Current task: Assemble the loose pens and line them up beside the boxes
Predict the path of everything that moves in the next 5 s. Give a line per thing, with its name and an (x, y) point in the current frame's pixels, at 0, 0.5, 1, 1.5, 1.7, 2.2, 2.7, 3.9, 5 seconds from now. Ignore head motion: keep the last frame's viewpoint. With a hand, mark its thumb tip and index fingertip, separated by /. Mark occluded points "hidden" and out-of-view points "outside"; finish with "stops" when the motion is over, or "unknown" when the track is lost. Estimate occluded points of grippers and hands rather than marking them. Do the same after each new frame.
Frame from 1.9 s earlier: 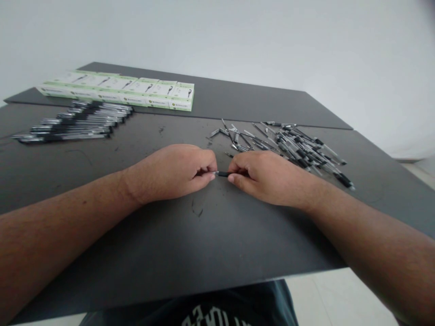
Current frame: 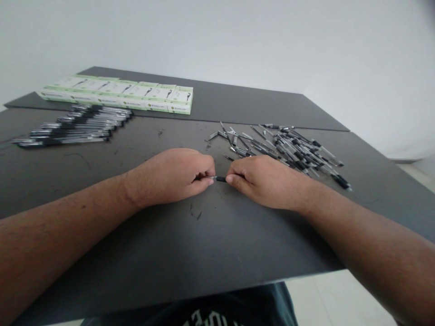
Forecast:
black gel pen with clear barrel: (222, 178) (222, 178) (217, 178) (216, 179) (215, 180) (215, 180) (221, 167) stops
clear pen cap with black clip: (213, 137) (213, 137) (213, 137) (213, 137) (214, 135) (200, 139) (197, 143) (210, 163) (212, 165)
left hand: (207, 180)/(205, 182) (207, 180)/(205, 182) (203, 184)/(206, 170) (204, 132)/(202, 129) (213, 134)/(212, 127) (195, 144)/(196, 143) (197, 143)/(189, 142) (212, 168)/(204, 165) (214, 171)/(204, 168)
right hand: (227, 179)/(232, 187) (226, 185)/(226, 182) (224, 181)/(224, 186) (224, 182)/(223, 185) (223, 183)/(222, 185) (224, 184)/(221, 186) (227, 170)/(224, 171) stops

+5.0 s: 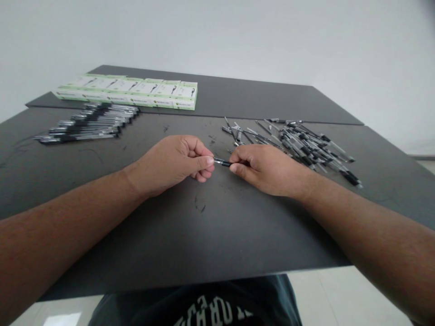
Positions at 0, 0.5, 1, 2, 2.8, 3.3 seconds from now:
black gel pen with clear barrel: (226, 163) (227, 162) (224, 156) (220, 153) (186, 169) outside
clear pen cap with black clip: (215, 160) (218, 162) (214, 156) (202, 152) (163, 158) hidden
left hand: (218, 166)/(208, 163) (216, 161)/(213, 162) (210, 160)/(209, 155) (207, 158)/(209, 150) (172, 165)/(174, 165) (54, 163)/(41, 168)
right hand: (231, 168)/(229, 169) (235, 167)/(234, 164) (236, 158)/(233, 159) (238, 154)/(234, 159) (235, 155)/(230, 150) (232, 167)/(226, 159)

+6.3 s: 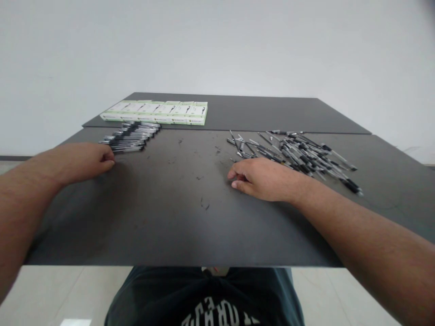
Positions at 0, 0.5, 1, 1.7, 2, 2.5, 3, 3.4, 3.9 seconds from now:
clear pen barrel with black grip: hidden hidden hidden hidden hidden hidden (279, 154) (282, 138) (278, 131)
left hand: (111, 164)/(109, 167) (201, 173)/(202, 174) (205, 166)/(207, 164) (208, 171)/(209, 170) stops
right hand: (235, 185)/(229, 181) (243, 180)/(232, 181) (265, 151)/(257, 150) (286, 153)/(280, 155) (284, 162)/(280, 164) (276, 164)/(279, 165) (279, 161)/(282, 165) (284, 144)/(282, 147) (278, 131)/(274, 130)

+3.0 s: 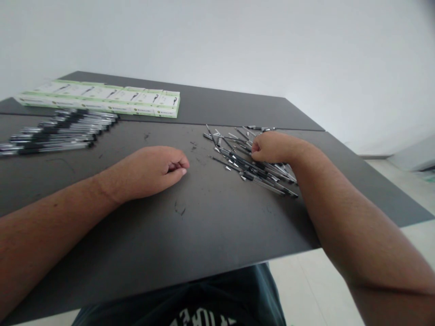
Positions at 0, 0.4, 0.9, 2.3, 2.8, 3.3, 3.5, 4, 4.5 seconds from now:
clear pen barrel with black grip: (256, 149) (258, 133) (254, 126) (234, 149) (221, 155) (222, 154) (221, 155) (219, 154) (218, 158)
thin black ink refill: (226, 165) (226, 165) (226, 165) (226, 165) (226, 165) (226, 165) (213, 162) (212, 162) (210, 168)
left hand: (183, 172)/(182, 171) (183, 172)/(183, 172) (183, 172)/(183, 172) (183, 173)/(184, 173) (184, 173)/(185, 173) (184, 172)/(186, 172) (184, 172)/(185, 172) (184, 172)/(186, 171) (184, 171)/(189, 165)
right hand: (256, 156)/(258, 160) (260, 139)/(259, 142) (255, 126)/(251, 125) (231, 155)/(231, 157) (219, 161)/(222, 163) (219, 159)/(222, 161) (219, 160)/(222, 161) (217, 159)/(220, 161) (214, 162)/(220, 164)

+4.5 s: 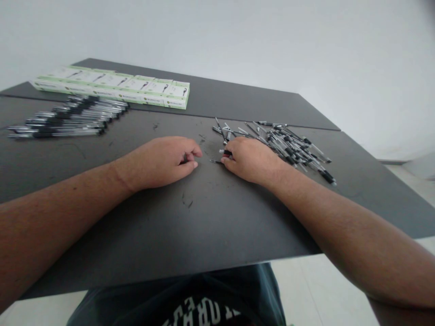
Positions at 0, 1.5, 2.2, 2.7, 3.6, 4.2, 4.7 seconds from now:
clear pen barrel with black grip: (227, 152) (217, 160) (242, 138) (239, 138) (237, 141) (236, 142) (234, 144)
thin black ink refill: (219, 162) (210, 164) (205, 155) (196, 136) (198, 138) stops
left hand: (193, 163)/(197, 158) (205, 164)/(201, 169) (180, 150)/(182, 149) (170, 131)/(176, 131) (171, 134)/(178, 136) stops
right hand: (223, 156)/(228, 159) (215, 163)/(217, 164) (244, 137)/(228, 143) (237, 144)/(228, 144) stops

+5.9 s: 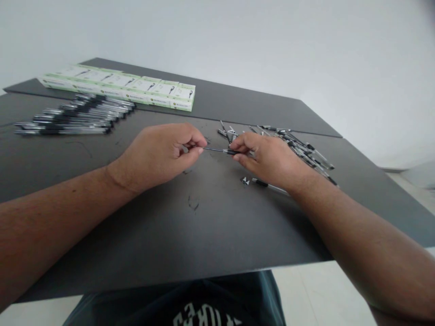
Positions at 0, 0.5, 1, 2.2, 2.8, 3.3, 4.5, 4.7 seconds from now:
clear pen barrel with black grip: (233, 153) (227, 163) (226, 164) (222, 163) stops
thin black ink refill: (213, 150) (211, 161) hidden hidden hidden hidden hidden hidden
left hand: (194, 149)/(201, 148) (208, 170)/(218, 156) (206, 162)/(204, 165) (205, 164)/(203, 168) stops
right hand: (237, 156)/(229, 151) (229, 167)/(223, 163) (230, 167)/(223, 162) (227, 167)/(226, 170) (230, 171)/(228, 167) stops

